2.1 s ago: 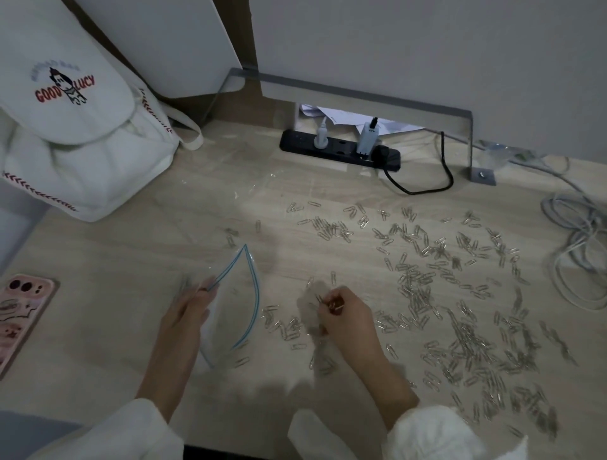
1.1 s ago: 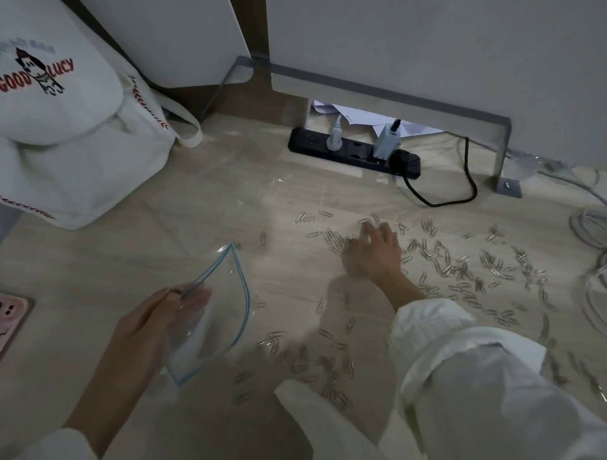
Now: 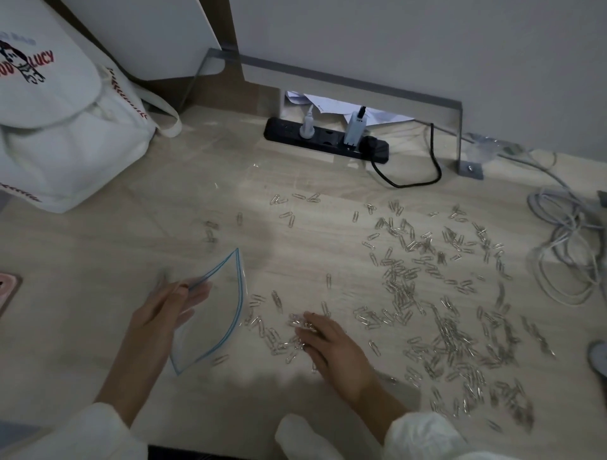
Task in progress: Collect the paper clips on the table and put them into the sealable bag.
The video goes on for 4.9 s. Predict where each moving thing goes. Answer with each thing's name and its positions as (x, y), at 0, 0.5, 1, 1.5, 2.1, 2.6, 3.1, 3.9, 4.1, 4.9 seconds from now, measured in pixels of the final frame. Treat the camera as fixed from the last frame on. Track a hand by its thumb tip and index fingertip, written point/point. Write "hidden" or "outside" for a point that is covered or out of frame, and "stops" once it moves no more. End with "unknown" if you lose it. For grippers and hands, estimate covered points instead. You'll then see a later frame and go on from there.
clear zip bag with blue seal: (202, 308) (201, 322) (199, 316) (196, 299) (183, 281) (114, 270) (98, 270) (82, 276) (89, 277) (119, 324)
small bunch of silver paper clips: (302, 324) (311, 327) (301, 316) (307, 307) (180, 288) hidden hidden hidden hidden hidden
left hand: (183, 287)/(206, 279) (187, 297)/(210, 289) (181, 293)/(204, 285) (174, 276)/(197, 267) (167, 263)/(189, 253) (76, 238)/(105, 233) (57, 237)/(87, 230) (35, 245)/(70, 236) (45, 244)/(78, 233) (75, 299)/(107, 289)
right hand: (303, 334)/(295, 333) (310, 335)/(313, 315) (299, 363)/(307, 343) (324, 312)/(314, 300) (190, 269)/(182, 265) (298, 201)/(305, 193) (248, 271)/(250, 246) (220, 302)/(225, 279) (221, 326)/(222, 293) (238, 310)/(235, 287)

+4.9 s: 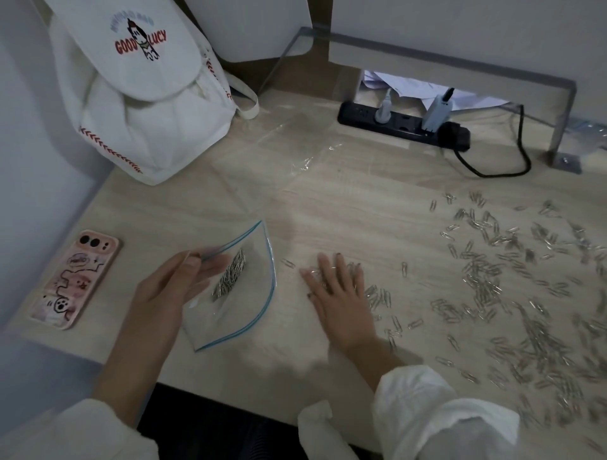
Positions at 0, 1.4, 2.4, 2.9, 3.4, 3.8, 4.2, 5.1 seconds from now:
clear zip bag with blue seal: (230, 285) (307, 293) (303, 294) (302, 285) (302, 283) (295, 285) (247, 266) (243, 261)
left hand: (194, 257)/(223, 250) (315, 273)/(328, 261) (286, 276)/(307, 262) (285, 266)/(304, 253) (284, 264)/(303, 252) (276, 266)/(294, 252) (222, 249)/(243, 231) (227, 231)/(243, 219)
right hand: (313, 289)/(308, 268) (360, 281)/(350, 268) (374, 327)/(377, 310) (399, 318)/(400, 310) (379, 341)/(382, 307) (383, 322)/(382, 318) (385, 325)/(388, 329) (304, 261)/(306, 248)

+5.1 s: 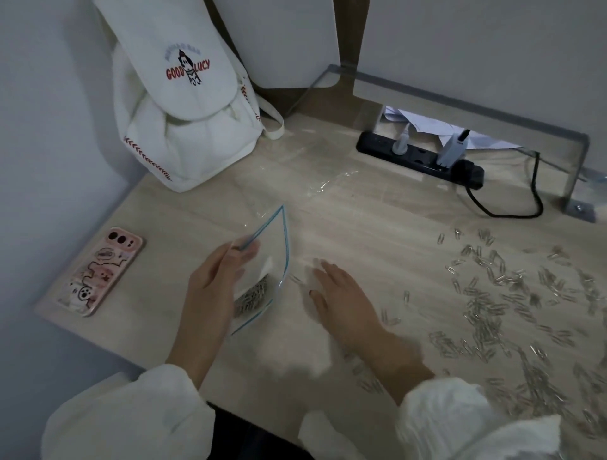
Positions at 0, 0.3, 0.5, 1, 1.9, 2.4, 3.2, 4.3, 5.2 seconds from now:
clear zip bag with blue seal: (254, 275) (255, 274) (267, 274) (303, 289) (320, 312) (325, 312) (314, 303) (298, 290) (354, 315)
left hand: (243, 247)/(259, 237) (236, 250)/(256, 238) (252, 251)/(271, 242) (296, 268)/(307, 259) (308, 287)/(326, 279) (324, 288)/(332, 282) (301, 279)/(319, 271) (284, 267)/(301, 257) (342, 289)/(361, 280)
right hand: (310, 280)/(313, 267) (299, 311)/(302, 295) (337, 312)/(341, 290) (328, 357)/(319, 353) (450, 348)/(447, 340) (419, 343)/(423, 331) (431, 345)/(431, 342) (320, 334)/(325, 318) (423, 353)/(420, 349)

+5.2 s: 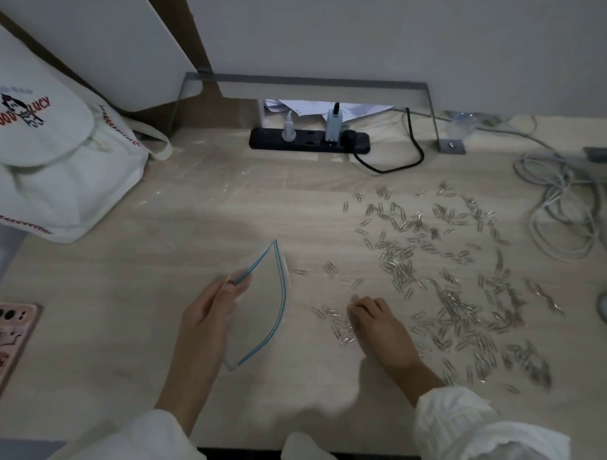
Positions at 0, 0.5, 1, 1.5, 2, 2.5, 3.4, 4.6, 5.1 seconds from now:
clear zip bag with blue seal: (252, 304) (293, 294) (328, 289) (341, 295) (328, 291) (299, 280) (295, 272) (301, 274) (302, 275)
left hand: (232, 284)/(252, 269) (286, 277)/(298, 264) (319, 271)/(330, 257) (339, 276)/(347, 268) (319, 271)/(333, 263) (282, 259)/(298, 247) (276, 252)/(294, 242) (283, 254)/(301, 243) (281, 251)/(300, 243)
right hand: (352, 314)/(350, 312) (402, 316)/(393, 306) (348, 292)/(336, 270) (494, 368)/(513, 359) (400, 334)/(427, 310) (368, 317)/(366, 307) (378, 316)/(376, 298) (397, 267)/(394, 260) (357, 302)/(369, 278)

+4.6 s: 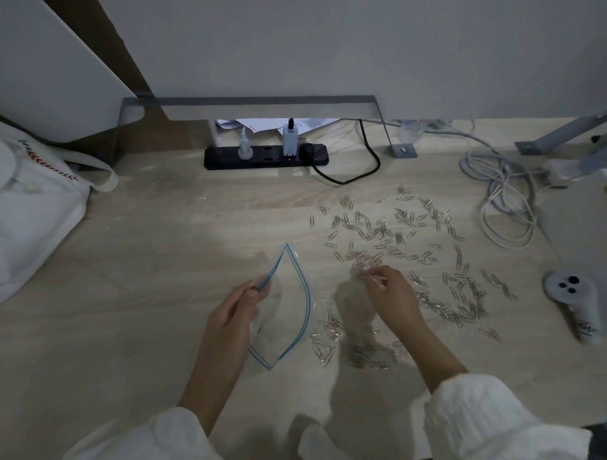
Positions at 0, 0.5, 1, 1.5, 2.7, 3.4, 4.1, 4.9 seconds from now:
clear zip bag with blue seal: (275, 307) (276, 307) (282, 312) (279, 321) (278, 324) (296, 329) (289, 328) (274, 326)
small bunch of silver paper clips: hidden hidden (350, 338) (353, 337) (290, 318) hidden hidden hidden
left hand: (253, 289)/(271, 274) (251, 286)/(270, 273) (258, 291)/(275, 280) (254, 303)/(272, 290) (265, 307)/(279, 291) (287, 311)/(299, 301) (270, 315)/(284, 298) (246, 310)/(260, 294)
right hand: (368, 279)/(365, 271) (334, 318)/(343, 290) (358, 351)/(352, 329) (359, 336)/(357, 332) (299, 311)/(291, 302) (449, 366)/(460, 365) (384, 372)/(407, 349) (345, 334)/(345, 325)

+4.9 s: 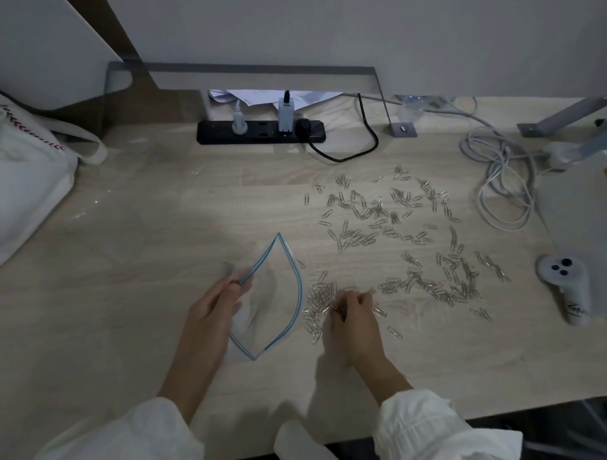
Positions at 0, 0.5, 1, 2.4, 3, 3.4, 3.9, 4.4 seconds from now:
clear zip bag with blue seal: (264, 298) (261, 293) (268, 290) (254, 290) (260, 291) (262, 292) (255, 291) (227, 286)
left hand: (236, 282)/(250, 267) (233, 278)/(248, 263) (243, 275)/(258, 261) (230, 269)/(247, 259) (234, 275)/(252, 261) (236, 277)/(251, 263) (227, 275)/(246, 261) (195, 265)/(219, 251)
right hand: (337, 311)/(337, 302) (352, 306)/(347, 296) (348, 274)/(347, 277) (316, 303)/(315, 292) (348, 304)/(338, 304) (350, 277)/(348, 274) (304, 263)/(292, 258) (295, 296)/(289, 286)

